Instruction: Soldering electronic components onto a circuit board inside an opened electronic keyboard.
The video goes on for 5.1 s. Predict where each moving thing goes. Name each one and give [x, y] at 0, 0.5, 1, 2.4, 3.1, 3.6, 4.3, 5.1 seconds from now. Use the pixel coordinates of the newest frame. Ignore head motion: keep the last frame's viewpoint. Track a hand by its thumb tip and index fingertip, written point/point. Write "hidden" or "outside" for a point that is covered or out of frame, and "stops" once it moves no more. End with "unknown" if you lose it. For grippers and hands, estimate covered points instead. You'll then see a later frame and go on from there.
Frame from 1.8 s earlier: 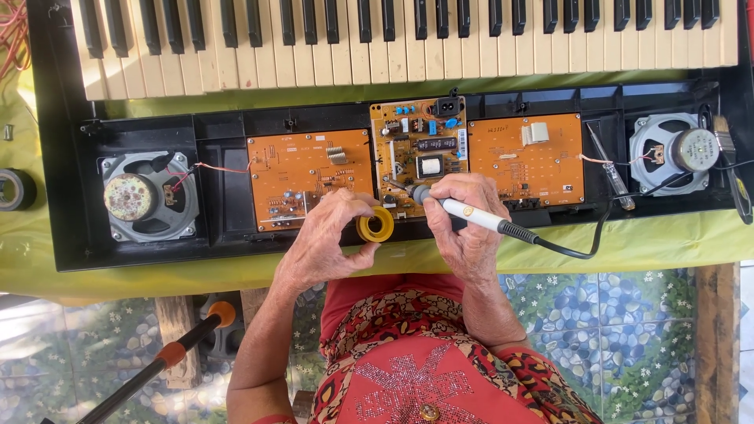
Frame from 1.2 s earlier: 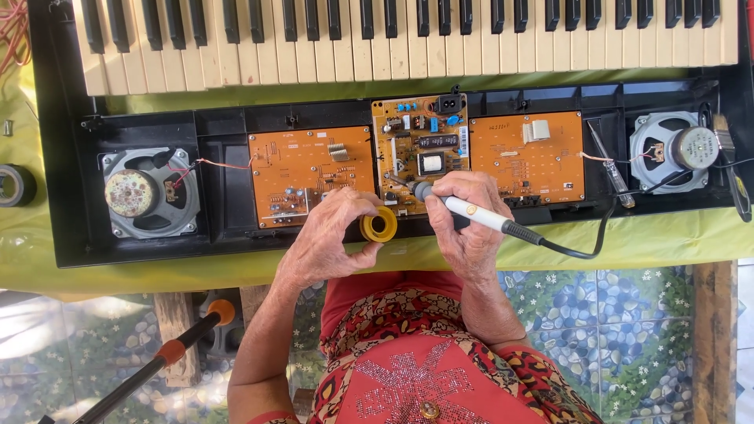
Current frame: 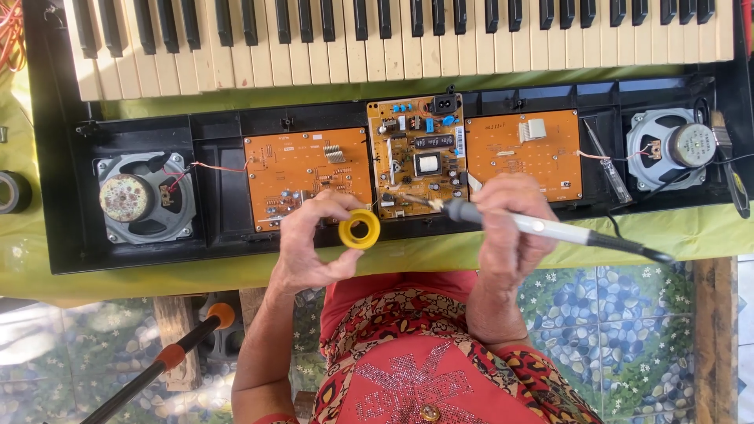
white and grey soldering iron: [518, 221] [498, 209] [488, 217] [478, 208] [476, 205] [523, 196] [499, 184] [451, 187]
yellow solder wire spool: [359, 228] [329, 264] [350, 252] [353, 250] [365, 253] [316, 231] [340, 207] [318, 216]
left hand: [361, 246]/[350, 218] [325, 294]/[312, 246] [339, 283]/[328, 236] [359, 276]/[325, 236] [379, 278]/[338, 241] [325, 252]/[287, 219] [347, 220]/[333, 213] [332, 223]/[313, 223]
right hand: [494, 206]/[486, 212] [456, 201]/[442, 195] [423, 215]/[427, 199] [421, 218]/[423, 206] [429, 197]/[430, 206] [502, 181]/[486, 206] [474, 181]/[469, 182] [413, 182]/[420, 174]

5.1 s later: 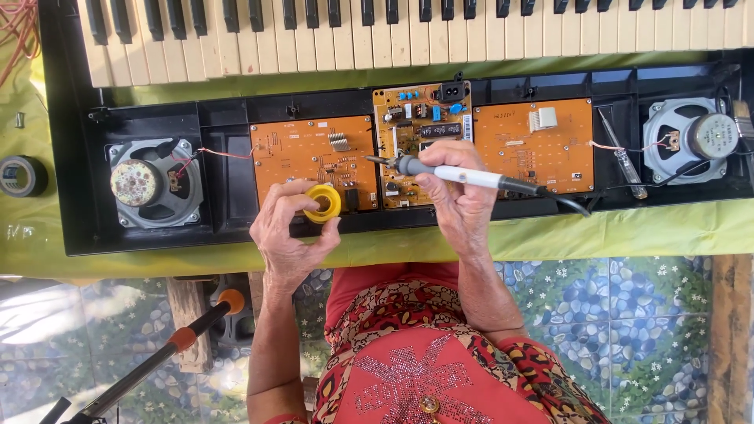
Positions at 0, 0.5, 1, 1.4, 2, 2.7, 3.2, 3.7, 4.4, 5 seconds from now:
white and grey soldering iron: [456, 174] [431, 175] stops
left hand: [336, 210]/[316, 210] [333, 211]/[306, 204] [335, 215]/[308, 206] [333, 216]/[306, 205] [333, 215]/[300, 206] [334, 217]/[301, 208] [336, 220]/[306, 211] [339, 219]/[314, 209] stops
right hand: [417, 169]/[424, 161] [398, 170]/[405, 162] stops

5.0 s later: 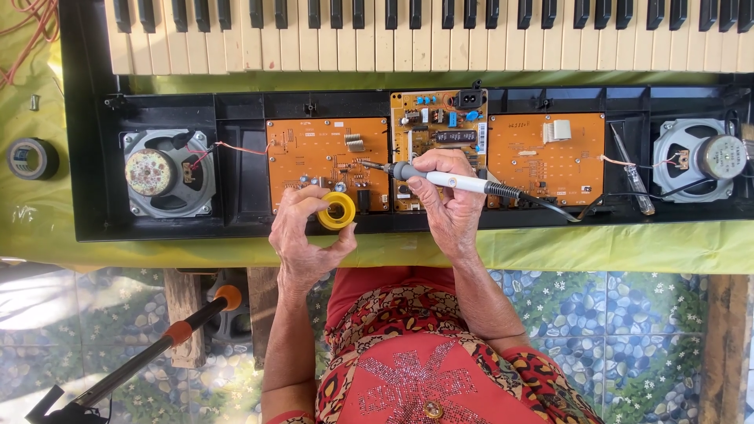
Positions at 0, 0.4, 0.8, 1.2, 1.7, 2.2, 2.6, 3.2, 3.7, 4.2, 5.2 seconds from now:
white and grey soldering iron: [443, 179] [449, 180] [446, 180] [447, 181] [449, 182] [450, 183] [459, 183] [455, 181] [454, 180] [453, 178] [438, 182]
yellow solder wire spool: [336, 211] [335, 215] [335, 215] [335, 215] [334, 217] [334, 220] [331, 218] [335, 216] [336, 215] [332, 215] [319, 227]
left hand: [352, 217]/[329, 206] [351, 221]/[329, 210] [351, 221]/[328, 209] [349, 220]/[327, 210] [350, 223]/[327, 212] [349, 226]/[326, 215] [347, 224]/[324, 214] [351, 222]/[330, 210] [351, 222]/[330, 210] [351, 222]/[329, 210] [337, 238]/[315, 221]
right hand: [413, 172]/[420, 165] [419, 171]/[425, 166] [418, 171]/[423, 167] [420, 172]/[425, 168] [420, 173]/[424, 172] [423, 173]/[426, 172] [433, 171]/[436, 172] [430, 169]/[434, 169] [428, 169]/[432, 170] [426, 167]/[429, 166] [416, 177]/[418, 172]

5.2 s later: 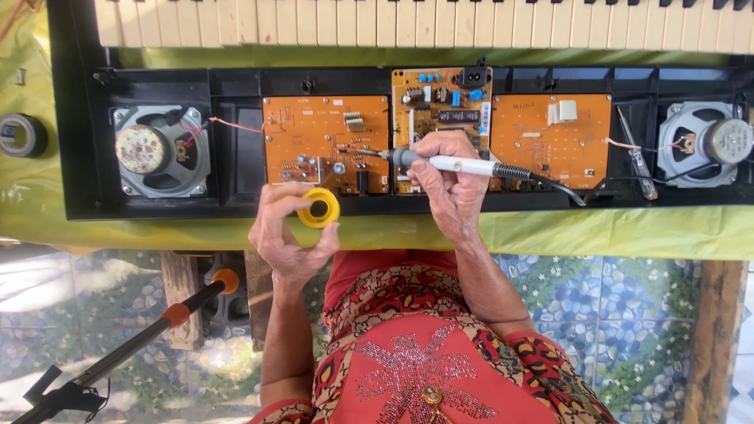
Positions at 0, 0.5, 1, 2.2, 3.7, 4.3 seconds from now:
white and grey soldering iron: [441, 163] [523, 146] [550, 130] [629, 2] outside outside
yellow solder wire spool: [318, 207] [362, 173] [368, 111] [406, 38] [395, 46] [392, 44]
left hand: [336, 218]/[314, 201] [372, 185]/[362, 176] [371, 129]/[363, 116] [402, 48]/[399, 41] [397, 56]/[394, 44] [393, 57]/[386, 46]
right hand: [418, 157]/[420, 151] [500, 135]/[500, 131] [518, 116]/[531, 112] outside outside outside

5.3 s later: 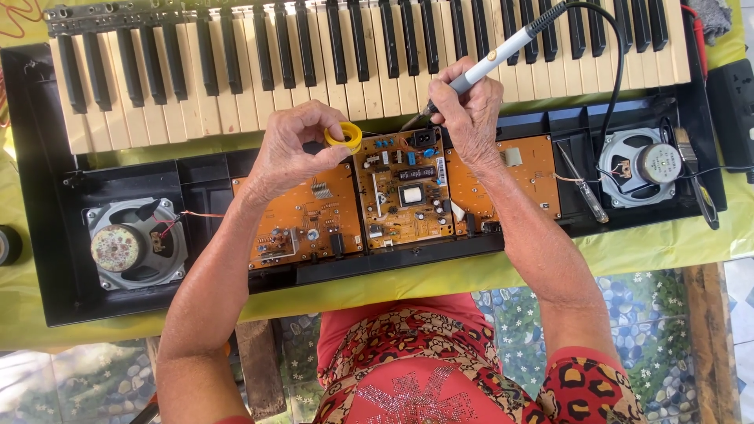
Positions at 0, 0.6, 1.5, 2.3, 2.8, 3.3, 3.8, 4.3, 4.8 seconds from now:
white and grey soldering iron: [481, 69] [476, 71] [475, 69] [485, 74] [493, 71] [499, 69] [505, 81] [513, 80] [497, 86]
yellow solder wire spool: [344, 137] [344, 135] [346, 133] [353, 134] [366, 122] [364, 124] [383, 144] [390, 157] [386, 167]
left hand: [347, 145]/[340, 139] [346, 145]/[339, 139] [354, 151]/[347, 138] [360, 146]/[354, 138] [370, 129]/[372, 124] [369, 133]/[368, 126] [392, 155]/[386, 150] [396, 175]/[390, 163] [393, 182]/[386, 169]
right hand: [434, 79]/[437, 90] [427, 87]/[434, 94] [423, 86]/[433, 94] [438, 87]/[445, 103] [451, 80]/[458, 94] [455, 77]/[460, 92] [456, 93]/[465, 111] [468, 89]/[475, 105] [445, 103]/[448, 113]

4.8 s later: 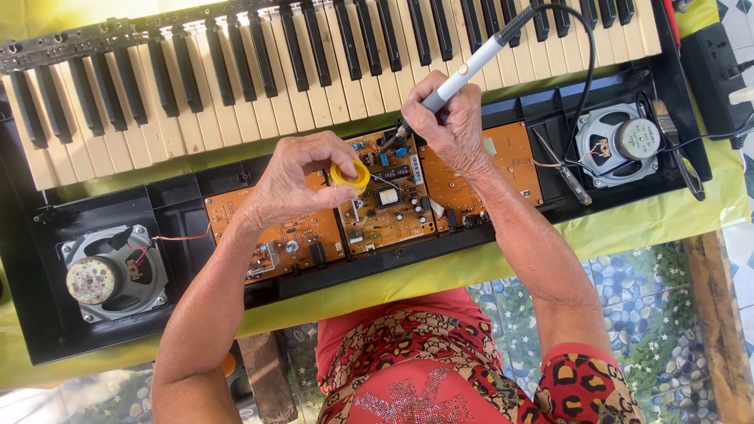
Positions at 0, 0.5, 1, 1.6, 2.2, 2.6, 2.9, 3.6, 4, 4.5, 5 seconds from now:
white and grey soldering iron: [456, 80] [447, 76] [449, 73] [461, 71] [459, 70] [469, 73] [488, 73] [467, 107] [462, 108] [467, 108] [458, 112]
yellow solder wire spool: [350, 175] [339, 159] [333, 148] [332, 149] [331, 147] [331, 149] [336, 152] [345, 159] [348, 162] stops
left hand: [359, 190]/[351, 177] [348, 171]/[341, 160] [340, 161]/[335, 152] [338, 159]/[333, 151] [338, 158]/[332, 150] [339, 159]/[331, 152] [344, 165]/[336, 154] [358, 174]/[347, 160] [363, 177]/[352, 164] stops
right hand: [405, 103]/[411, 113] [396, 96]/[406, 101] [401, 91]/[408, 98] [407, 82]/[418, 90] [409, 80]/[419, 90] [417, 82]/[424, 91] [432, 85]/[440, 97] [415, 120]/[422, 124] [412, 120]/[421, 125] [415, 119]/[422, 124] [408, 125]/[417, 129]

